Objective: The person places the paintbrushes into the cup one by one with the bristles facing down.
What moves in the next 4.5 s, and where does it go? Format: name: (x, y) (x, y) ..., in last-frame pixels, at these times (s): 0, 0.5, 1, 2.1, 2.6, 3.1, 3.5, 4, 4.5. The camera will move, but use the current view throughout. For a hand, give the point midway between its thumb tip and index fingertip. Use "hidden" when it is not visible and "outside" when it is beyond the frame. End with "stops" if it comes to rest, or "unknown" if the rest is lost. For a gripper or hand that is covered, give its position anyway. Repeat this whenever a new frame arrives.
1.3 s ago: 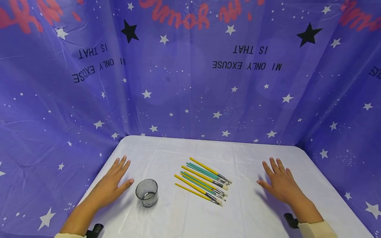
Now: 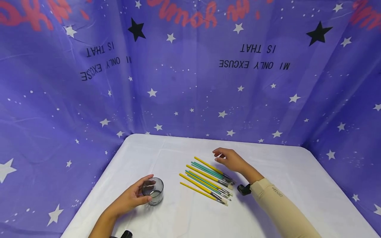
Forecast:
wide yellow paintbrush: (214, 169) (214, 169) (213, 168) (210, 163) (201, 161) (187, 158) (179, 151) (166, 161) (161, 171)
right hand: (214, 157) (205, 156) (200, 158) (196, 153) (187, 144) (182, 135) (182, 130) (171, 140) (164, 152)

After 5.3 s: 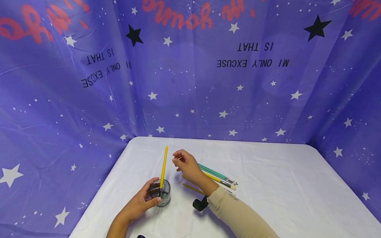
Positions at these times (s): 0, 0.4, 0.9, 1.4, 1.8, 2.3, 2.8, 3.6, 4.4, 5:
thin teal paintbrush: (217, 174) (217, 174) (217, 174) (217, 174) (217, 174) (217, 174) (213, 171) (205, 165) (184, 162) (169, 170)
right hand: (172, 159) (187, 160) (199, 160) (202, 166) (203, 166) (203, 166) (202, 167) (196, 151) (187, 143) (173, 152)

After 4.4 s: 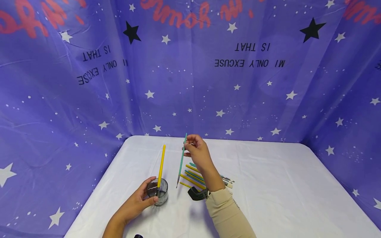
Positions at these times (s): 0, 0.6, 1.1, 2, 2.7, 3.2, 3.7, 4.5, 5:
thin teal paintbrush: (182, 161) (167, 169) (163, 176) stops
teal paintbrush: (210, 172) (210, 172) (210, 172) (210, 172) (210, 172) (210, 173) (208, 171) (195, 166) (180, 168)
right hand: (185, 142) (171, 151) (165, 160) (183, 160) (196, 164) (196, 167) (196, 162) (187, 150) (181, 147)

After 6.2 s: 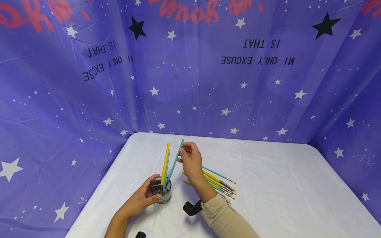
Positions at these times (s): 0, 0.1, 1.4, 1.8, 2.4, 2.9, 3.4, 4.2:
teal paintbrush: (174, 165) (171, 170) (167, 172) stops
thin teal paintbrush: (216, 173) (216, 173) (216, 173) (216, 173) (215, 173) (210, 166) (202, 163) (188, 164)
right hand: (180, 147) (176, 152) (188, 163) (199, 161) (202, 167) (199, 158) (195, 150) (189, 147)

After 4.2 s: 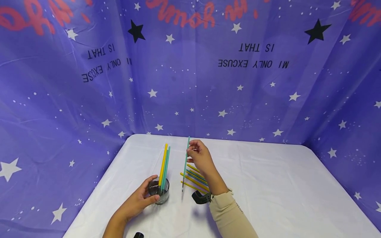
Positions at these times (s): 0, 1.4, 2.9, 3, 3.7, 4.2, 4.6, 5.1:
thin teal paintbrush: (186, 164) (167, 173) stops
wide yellow paintbrush: (209, 177) (209, 177) (209, 177) (208, 177) (207, 172) (200, 172) (190, 171) (176, 164)
right hand: (187, 148) (167, 163) (195, 169) (195, 170) (195, 163) (190, 157) (183, 153) (177, 145)

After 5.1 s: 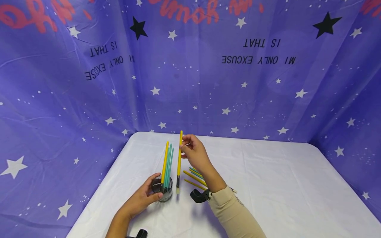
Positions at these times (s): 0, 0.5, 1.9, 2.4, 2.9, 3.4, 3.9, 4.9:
wide yellow paintbrush: (179, 163) (176, 160) (170, 170) stops
slim yellow paintbrush: (212, 180) (212, 180) (212, 180) (212, 180) (212, 179) (210, 175) (199, 173) (180, 157)
right hand: (180, 143) (181, 142) (193, 165) (199, 171) (199, 172) (197, 165) (189, 157) (185, 140)

